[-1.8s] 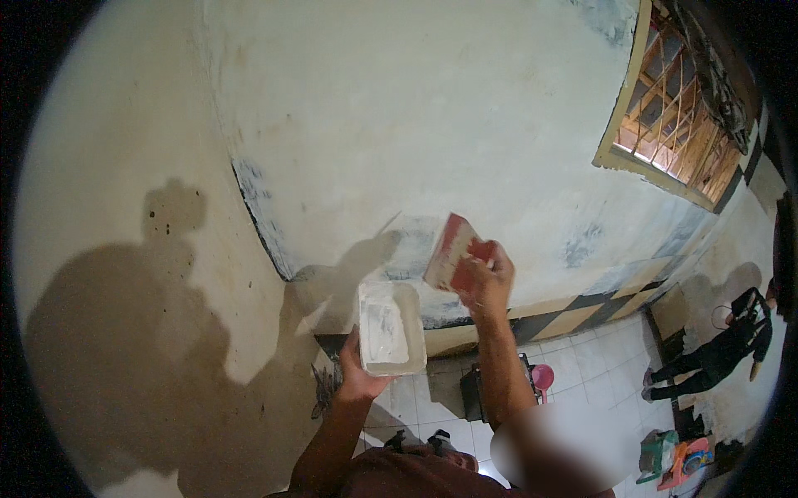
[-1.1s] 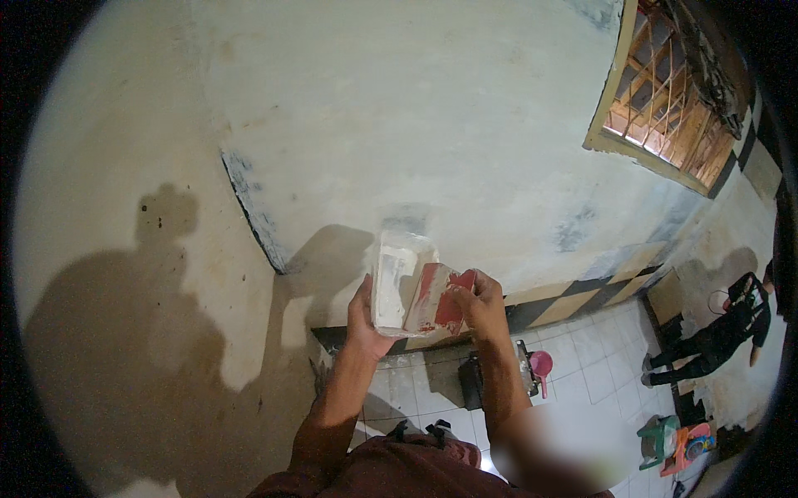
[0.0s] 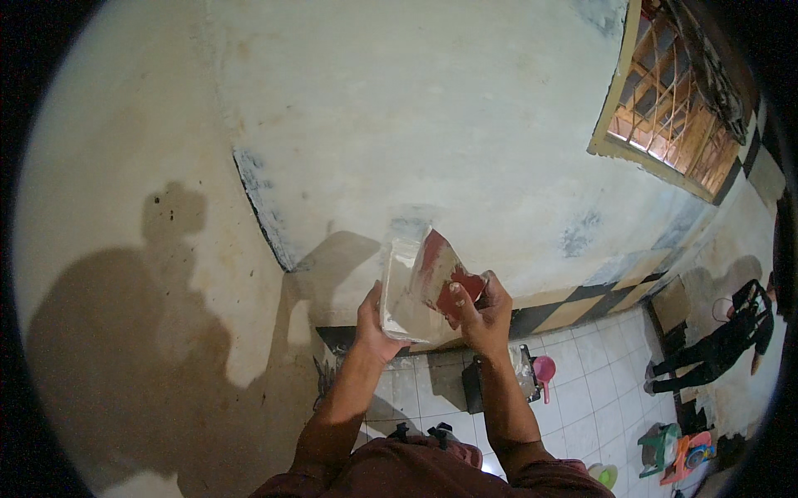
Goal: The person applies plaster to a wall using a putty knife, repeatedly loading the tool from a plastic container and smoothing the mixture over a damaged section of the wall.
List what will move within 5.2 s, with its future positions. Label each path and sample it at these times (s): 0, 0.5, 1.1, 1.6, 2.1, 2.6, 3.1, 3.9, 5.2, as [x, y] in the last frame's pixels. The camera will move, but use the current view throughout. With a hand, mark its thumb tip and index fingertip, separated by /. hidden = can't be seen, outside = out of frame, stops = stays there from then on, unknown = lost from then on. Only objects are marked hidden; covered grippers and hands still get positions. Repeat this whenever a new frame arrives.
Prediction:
white plastic plaster container: [410, 291] [410, 295] [388, 286] [370, 294] [348, 315] [321, 335] [326, 340] [353, 340] [348, 356]
red putty knife: [445, 276] [454, 286] [444, 250] [459, 174] [499, 211] [378, 212] [420, 242] [467, 225] [356, 211]
left hand: [378, 281]/[411, 279] [372, 290]/[405, 285] [354, 283]/[386, 269] [338, 296]/[369, 282] [314, 320]/[342, 302] [290, 339]/[314, 319] [300, 346]/[320, 327] [320, 345]/[346, 325] [314, 360]/[344, 342]
right hand: [452, 287]/[458, 290] [470, 289]/[467, 283] [454, 258]/[451, 252] [461, 170]/[460, 172] [490, 217]/[496, 217] [367, 233]/[375, 223] [417, 266]/[413, 246] [450, 250]/[453, 231] [343, 242]/[343, 223]

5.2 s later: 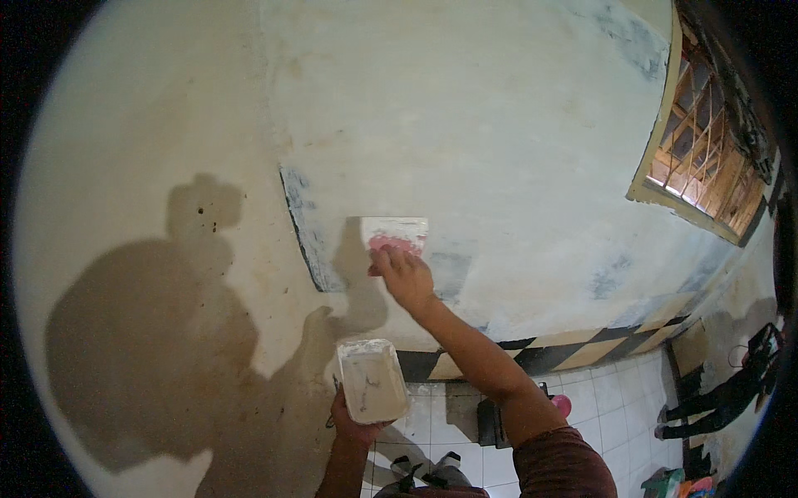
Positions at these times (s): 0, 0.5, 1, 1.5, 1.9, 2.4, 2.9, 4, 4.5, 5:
white plastic plaster container: [372, 381] [366, 386] [379, 381] [394, 374] [389, 379] [371, 379] [367, 386] [364, 390] stops
red putty knife: [394, 240] [420, 233] [454, 226] [550, 288] [494, 254] [396, 234] [372, 309] [400, 310] [407, 256] [382, 252]
left hand: [337, 382]/[369, 367] [333, 387]/[361, 370] [347, 383]/[375, 369] [364, 372]/[392, 361] [356, 380]/[383, 370] [340, 380]/[367, 367] [333, 390]/[356, 374] [337, 392]/[357, 376] [332, 392]/[355, 374] [331, 398]/[353, 379]
right hand: [378, 269]/[380, 251] [405, 266]/[408, 248] [440, 256]/[444, 243] [540, 294]/[542, 290] [471, 266]/[473, 262] [380, 265]/[379, 254] [385, 318]/[380, 308] [392, 327]/[386, 315] [395, 288]/[391, 274] [373, 283]/[367, 274]

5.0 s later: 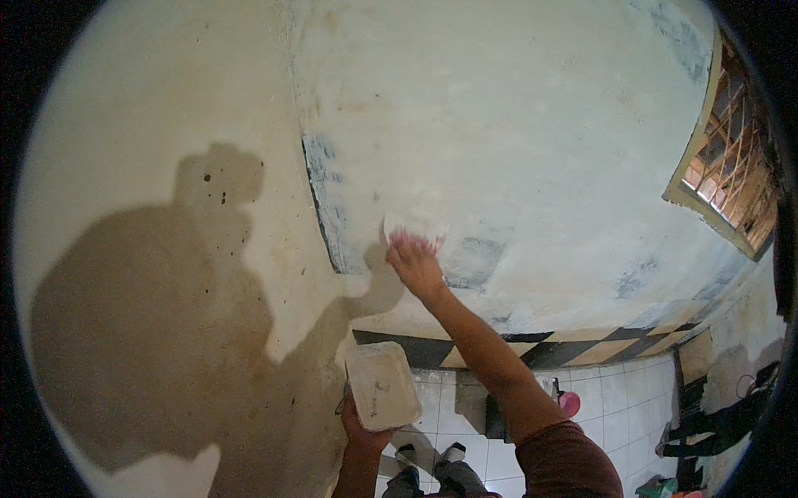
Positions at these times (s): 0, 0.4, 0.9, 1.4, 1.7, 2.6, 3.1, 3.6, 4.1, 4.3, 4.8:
white plastic plaster container: [383, 386] [381, 388] [366, 394] [374, 385] [394, 378] [478, 353] [511, 339] [537, 334] [547, 330] [548, 334] [559, 338]
red putty knife: [414, 234] [436, 279] [432, 222] [419, 183] [423, 312] [510, 365] [535, 352] [559, 341] [574, 333] [588, 328] [588, 331]
left hand: [351, 388]/[375, 368] [363, 395]/[377, 376] [334, 395]/[360, 375] [344, 388]/[373, 373] [359, 379]/[387, 365] [449, 345]/[480, 338] [482, 326]/[506, 321] [514, 319]/[529, 317] [523, 316]/[540, 313] [525, 320]/[543, 317] [536, 330]/[555, 328]
right hand: [401, 266]/[396, 257] [421, 294]/[424, 291] [397, 249]/[397, 243] [395, 231]/[391, 218] [421, 326]/[420, 311] [522, 366]/[522, 358] [548, 352]/[552, 347] [568, 340]/[569, 334] [583, 336]/[582, 328] [597, 334]/[596, 327] [594, 343]/[592, 337]

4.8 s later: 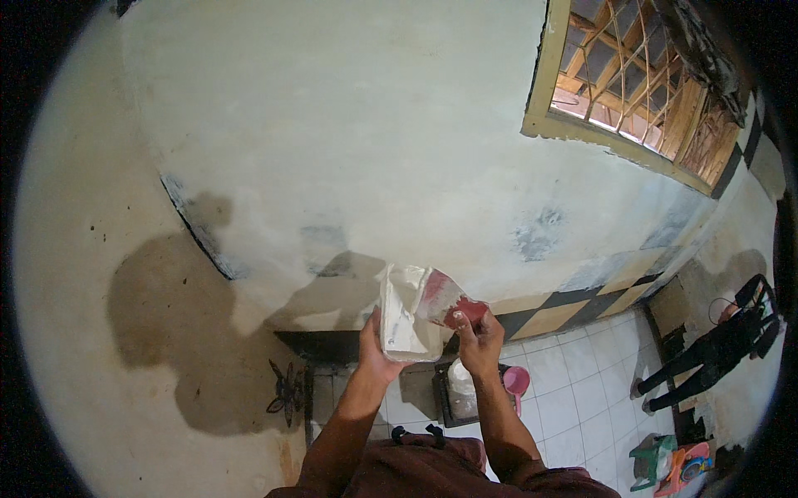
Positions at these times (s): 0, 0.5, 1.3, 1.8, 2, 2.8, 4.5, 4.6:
white plastic plaster container: [410, 314] [418, 313] [398, 313] [377, 315] [379, 316] [375, 313] stops
red putty knife: [449, 303] [463, 296] [498, 231] [471, 236] [519, 214] [487, 223] [458, 229] [458, 238]
left hand: [377, 307]/[404, 303] [383, 310]/[414, 304] [367, 313]/[395, 298] [349, 319]/[377, 304] [350, 319]/[379, 304] [343, 319]/[370, 301] stops
right hand: [457, 315]/[458, 308] [475, 310]/[473, 303] [481, 248]/[488, 250] [469, 252]/[472, 242] [511, 231]/[515, 237] [477, 244]/[482, 239] [448, 253]/[446, 241] [447, 254]/[445, 240]

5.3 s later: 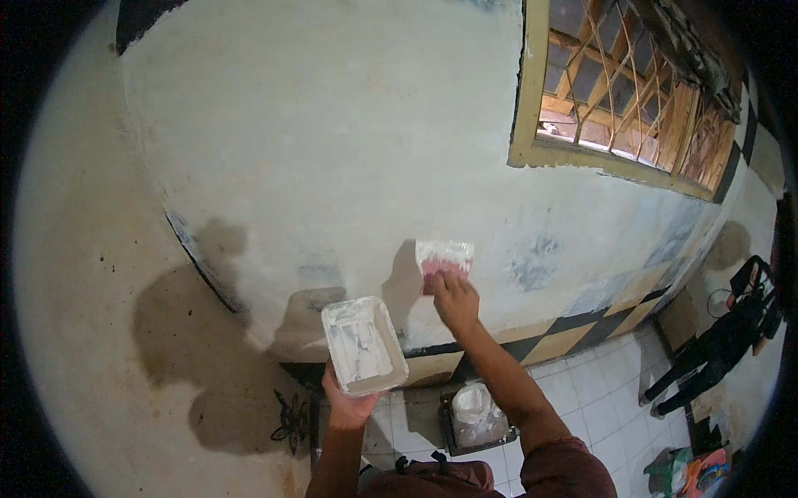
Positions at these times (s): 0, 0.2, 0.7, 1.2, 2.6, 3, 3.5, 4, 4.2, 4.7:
white plastic plaster container: [364, 346] [371, 348] [368, 348] [369, 354] [343, 370] [342, 371] [344, 373] [347, 374] [349, 374] [342, 377]
red putty knife: [443, 263] [448, 273] [457, 286] [484, 237] [371, 262] [406, 293] [368, 261] [425, 290] [454, 261] [351, 294]
left hand: [337, 351]/[362, 334] [342, 356]/[366, 340] [339, 355]/[364, 339] [330, 363]/[355, 345] [313, 378]/[334, 356] [311, 380]/[333, 359] [313, 384]/[335, 361] [317, 381]/[339, 361] [320, 381]/[342, 362] [312, 386]/[330, 365]
right hand: [433, 286]/[435, 278] [439, 294]/[440, 283] [451, 302]/[454, 295] [459, 250]/[463, 246] [361, 286]/[360, 282] [411, 308]/[404, 299] [357, 284]/[357, 276] [423, 304]/[421, 294] [437, 281]/[440, 276] [353, 302]/[356, 298]

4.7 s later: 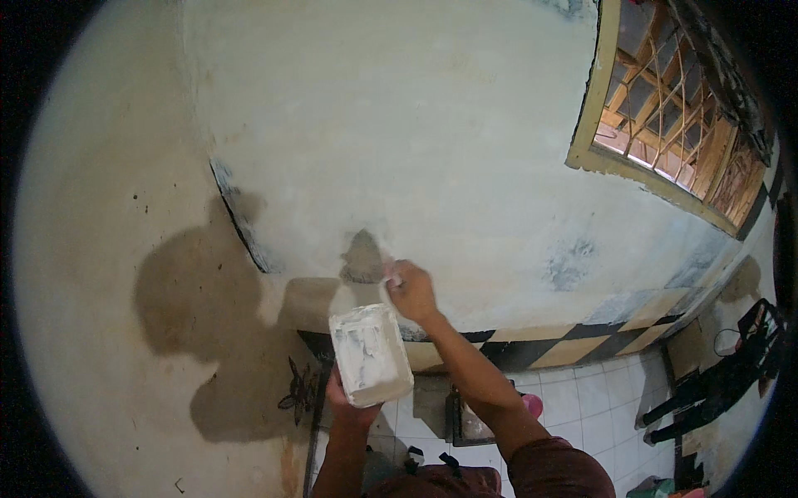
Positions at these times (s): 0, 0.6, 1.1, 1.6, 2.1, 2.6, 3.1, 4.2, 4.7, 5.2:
white plastic plaster container: [370, 355] [430, 344] [442, 336] [445, 339] [452, 349] [447, 345] [448, 339] [411, 342] [406, 345] [404, 342]
red putty knife: [390, 270] [484, 317] [475, 341] [460, 342] [463, 346] [481, 335] [485, 336] [552, 252] [578, 264] [526, 237]
left hand: [338, 361]/[359, 341] [399, 344]/[428, 329] [409, 328]/[438, 319] [410, 324]/[441, 320] [422, 331]/[448, 334] [415, 331]/[446, 329] [418, 330]/[450, 323] [379, 345]/[410, 330] [377, 350]/[407, 336] [372, 347]/[403, 334]
right hand: [391, 278]/[394, 275] [506, 305]/[507, 299] [489, 331]/[486, 323] [476, 332]/[470, 328] [472, 336]/[465, 335] [500, 331]/[491, 329] [506, 337]/[500, 331] [538, 267]/[544, 267] [572, 274]/[575, 276] [514, 245]/[521, 244]

